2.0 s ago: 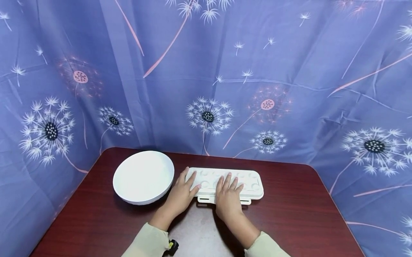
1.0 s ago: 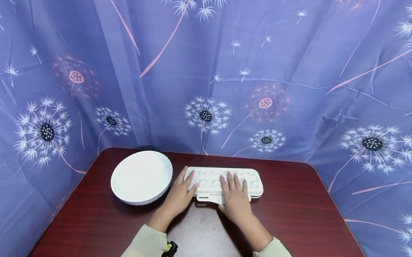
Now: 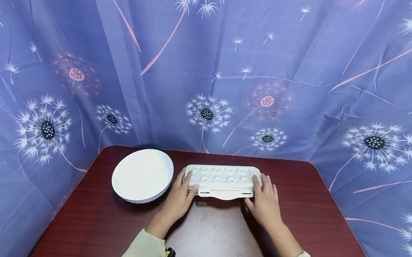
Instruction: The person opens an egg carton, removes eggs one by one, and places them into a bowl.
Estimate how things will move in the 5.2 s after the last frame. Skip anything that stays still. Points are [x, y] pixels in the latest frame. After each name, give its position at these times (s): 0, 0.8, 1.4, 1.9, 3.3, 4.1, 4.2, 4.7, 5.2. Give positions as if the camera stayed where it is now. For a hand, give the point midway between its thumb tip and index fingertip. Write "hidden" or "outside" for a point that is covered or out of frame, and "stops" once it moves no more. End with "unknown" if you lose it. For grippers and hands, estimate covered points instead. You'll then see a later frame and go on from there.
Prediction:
white plastic egg carton: [223, 181] [224, 179] [224, 179] [224, 178] [225, 174] [224, 172] stops
left hand: [197, 178] [189, 179] [189, 178] [189, 175] [191, 168] [192, 164] stops
right hand: [253, 187] [263, 187] [264, 181] [266, 177] [265, 172] stops

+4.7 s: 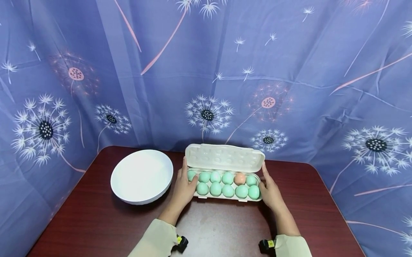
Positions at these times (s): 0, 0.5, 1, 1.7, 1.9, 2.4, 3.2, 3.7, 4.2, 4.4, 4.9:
left hand: [193, 166] [193, 166] [193, 167] [193, 168] [193, 169] [197, 172] [195, 185] [195, 189] [194, 189] [195, 187] [195, 184]

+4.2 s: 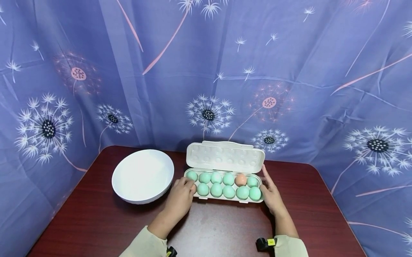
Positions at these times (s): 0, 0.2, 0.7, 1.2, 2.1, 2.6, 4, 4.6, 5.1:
brown egg: [192, 188] [192, 188] [192, 186] [189, 178] [164, 166] [159, 168] [156, 179] [156, 181] hidden
left hand: [195, 189] [196, 187] [196, 184] [194, 176] [167, 162] [162, 164] [158, 174] stops

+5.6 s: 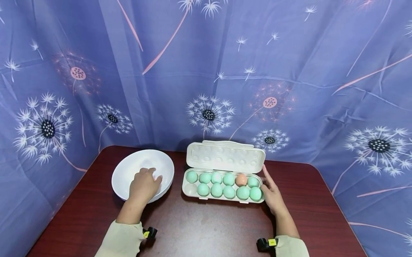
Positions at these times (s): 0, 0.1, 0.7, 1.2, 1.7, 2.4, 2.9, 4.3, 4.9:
left hand: [159, 174] [159, 173] [165, 168] [177, 170] [193, 178] [206, 187] [207, 188] [208, 187] [207, 182]

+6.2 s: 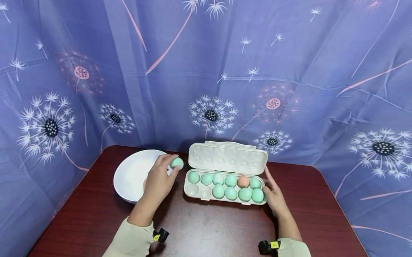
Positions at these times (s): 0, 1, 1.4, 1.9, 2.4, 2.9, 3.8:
green egg: [176, 163] [164, 166] [165, 171] [165, 175] [165, 177] stops
left hand: [181, 161] [169, 163] [170, 168] [170, 174] stops

